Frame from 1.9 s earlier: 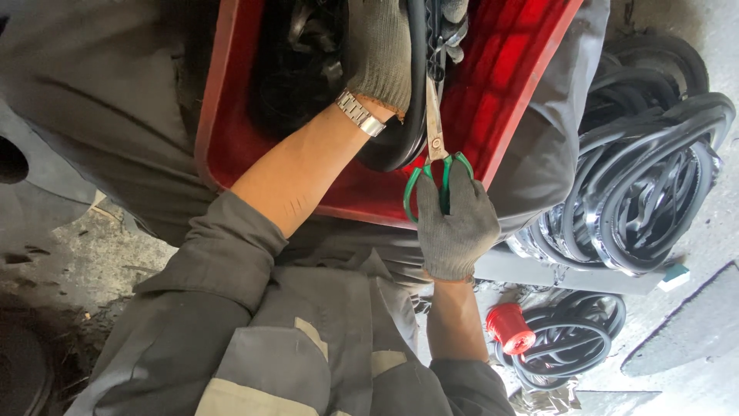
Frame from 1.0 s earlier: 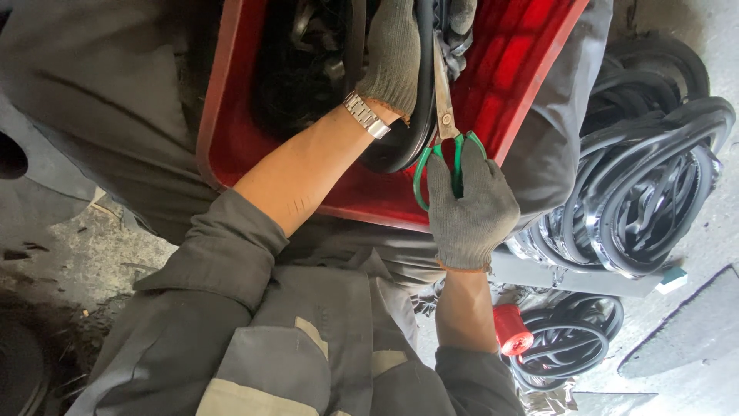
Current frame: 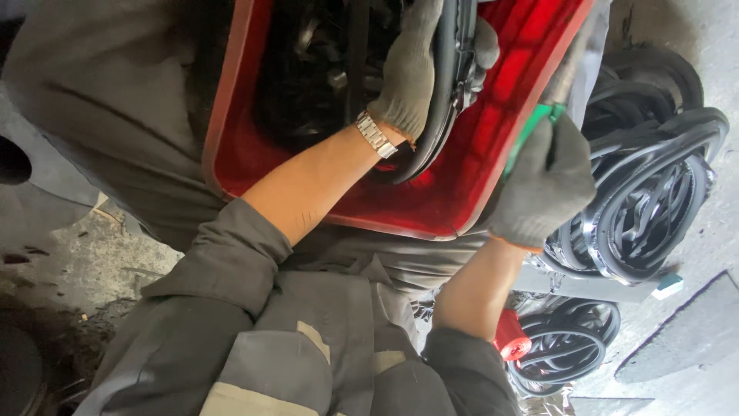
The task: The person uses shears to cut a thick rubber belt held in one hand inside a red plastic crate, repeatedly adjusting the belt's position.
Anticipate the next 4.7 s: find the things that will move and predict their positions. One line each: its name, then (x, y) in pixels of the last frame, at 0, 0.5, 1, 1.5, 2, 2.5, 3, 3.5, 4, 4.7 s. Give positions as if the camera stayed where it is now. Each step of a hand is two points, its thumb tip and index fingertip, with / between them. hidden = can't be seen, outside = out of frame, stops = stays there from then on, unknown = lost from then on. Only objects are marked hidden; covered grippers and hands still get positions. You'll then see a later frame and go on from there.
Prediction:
green-handled shears: (555, 92) (458, 163) (439, 142) (444, 139) (460, 161) (459, 182) (437, 144) (443, 148) (438, 145) (446, 153)
thick black rubber belt: (448, 72) (441, 73) (431, 59) (429, 70) (427, 70) (466, 63) (436, 57) (433, 62) (431, 65) (430, 67)
left hand: outside/(478, 48) outside/(471, 13) outside/(433, 25) outside/(451, 11) outside outside/(480, 8) outside/(440, 13) outside/(441, 17) stops
right hand: (544, 121)/(559, 107) (452, 196)/(474, 176) (421, 171)/(461, 148) (442, 170)/(462, 152) (457, 196)/(471, 172) (444, 208)/(473, 183) (417, 172)/(455, 153) (425, 177)/(462, 152) (418, 172)/(454, 156) (430, 180)/(463, 162)

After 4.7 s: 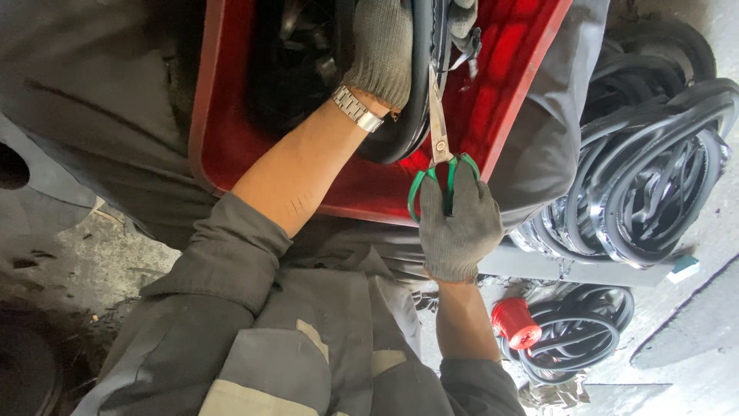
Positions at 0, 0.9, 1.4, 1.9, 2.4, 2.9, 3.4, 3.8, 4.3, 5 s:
green-handled shears: (441, 147) (459, 143) (447, 146) (446, 145) (442, 135) (443, 127) (451, 116) (451, 108) (459, 88) (493, 39)
thick black rubber belt: (425, 58) (433, 60) (428, 59) (431, 60) (427, 60) (427, 60) (433, 59) (435, 58) (442, 60) (459, 64)
left hand: outside/(430, 8) outside/(451, 1) outside outside outside/(429, 12) outside/(430, 18) outside/(445, 21) outside/(458, 21) outside/(476, 30) outside/(496, 6)
right hand: (426, 175)/(460, 156) (448, 172)/(472, 151) (432, 178)/(464, 155) (430, 175)/(461, 156) (428, 165)/(455, 149) (429, 160)/(461, 140) (435, 149)/(467, 131) (436, 144)/(474, 122) (445, 125)/(474, 110) (483, 88)/(501, 83)

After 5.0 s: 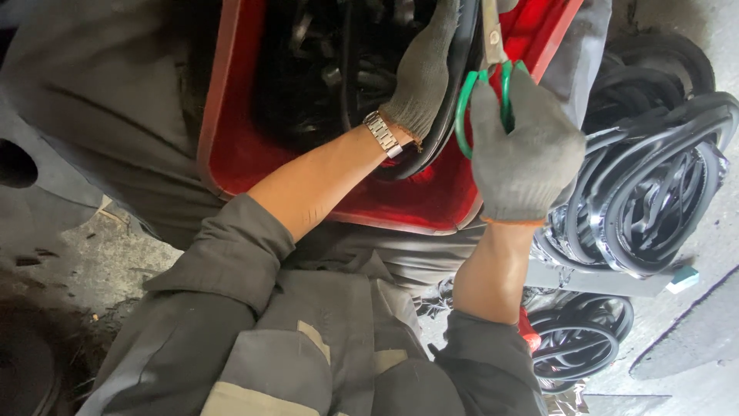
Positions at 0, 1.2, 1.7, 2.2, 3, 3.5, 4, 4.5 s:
green-handled shears: (494, 44) (484, 129) (465, 99) (470, 161) (451, 173) (451, 162) (458, 144) (471, 118)
thick black rubber belt: (460, 69) (447, 66) (438, 69) (452, 68) (460, 71) stops
left hand: (450, 4)/(495, 15) outside/(473, 11) outside/(443, 11) outside/(474, 4) outside/(493, 24) outside/(489, 25) (444, 0)/(489, 32) outside/(491, 41)
right hand: (484, 91)/(502, 86) (480, 161)/(494, 135) (431, 148)/(454, 121) (450, 197)/(455, 173) (433, 202)/(462, 185) (432, 188)/(463, 176) (440, 175)/(469, 164) (451, 154)/(488, 138)

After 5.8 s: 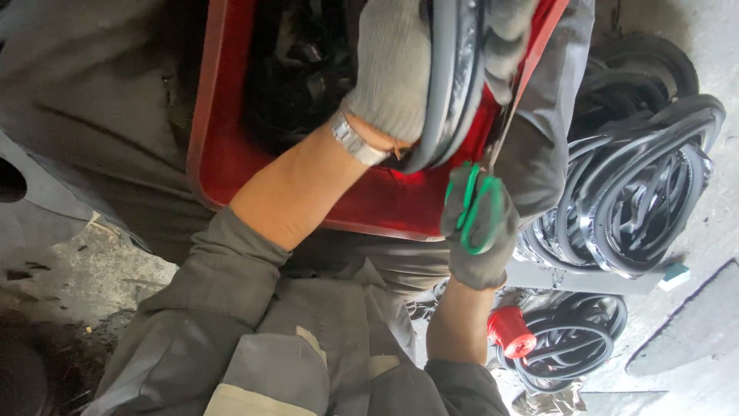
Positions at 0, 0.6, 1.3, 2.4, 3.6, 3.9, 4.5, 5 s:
green-handled shears: (490, 159) (425, 174) (427, 168) (433, 155) (432, 153) (434, 148) (440, 131) (454, 111)
thick black rubber belt: (453, 69) (421, 67) (422, 68) (426, 64) (422, 64) (425, 66) (427, 68) (437, 70)
left hand: outside/(453, 11) outside/(440, 4) outside/(441, 8) outside/(446, 6) outside/(446, 7) outside/(450, 9) outside/(458, 24) outside/(470, 45)
right hand: (496, 189)/(469, 177) (412, 201)/(434, 192) (412, 192)/(437, 185) (417, 182)/(441, 177) (417, 181)/(442, 177) (419, 177)/(444, 170) (427, 164)/(451, 162) (438, 149)/(467, 142)

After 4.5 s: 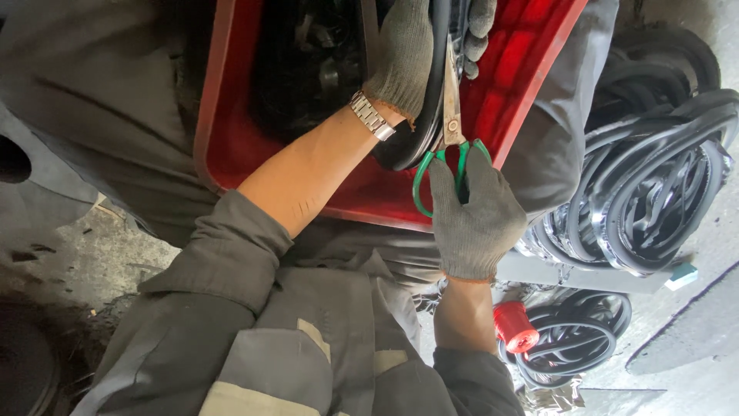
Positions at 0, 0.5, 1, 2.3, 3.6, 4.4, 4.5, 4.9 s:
green-handled shears: (453, 126) (468, 105) (480, 91) (544, 82) (489, 162) (435, 156) (434, 155) (435, 150)
thick black rubber belt: (440, 60) (451, 63) (455, 68) (444, 68) (428, 53) (440, 53) stops
left hand: outside/(473, 16) outside/(486, 37) outside/(492, 51) outside outside outside/(460, 0) outside outside/(466, 0)
right hand: (438, 159)/(462, 157) (450, 144)/(480, 137) (469, 133)/(494, 146) (491, 105)/(520, 87) (469, 186)/(483, 174) (418, 182)/(442, 175) (416, 180)/(442, 173) (417, 174)/(444, 164)

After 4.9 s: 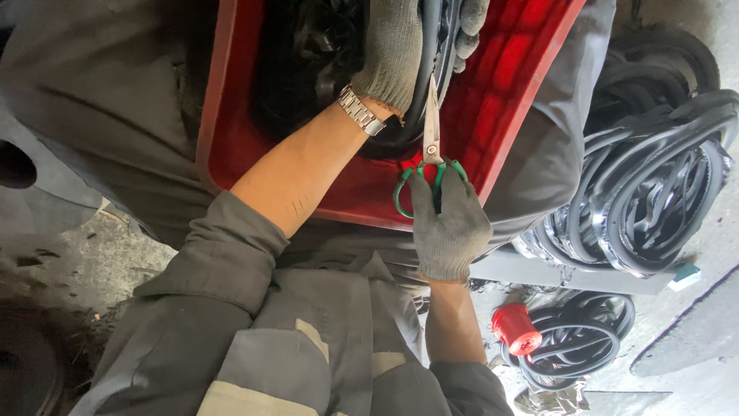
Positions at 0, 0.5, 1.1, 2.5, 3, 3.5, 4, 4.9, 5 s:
green-handled shears: (432, 150) (442, 145) (437, 156) (433, 132) (439, 125) (445, 110) (453, 95) (490, 92) (482, 109)
thick black rubber belt: (435, 55) (441, 49) (429, 55) (428, 50) (430, 52) (432, 52) (439, 52) (429, 53) (417, 53)
left hand: outside/(460, 1) outside/(466, 29) outside/(457, 2) outside/(454, 12) outside/(462, 29) outside/(462, 31) outside/(463, 33) outside outside
right hand: (414, 175)/(441, 164) (429, 171)/(453, 157) (424, 182)/(450, 163) (417, 161)/(445, 149) (421, 154)/(446, 150) (427, 143)/(453, 136) (435, 130)/(458, 129) (518, 121)/(457, 124) (498, 129)/(448, 136)

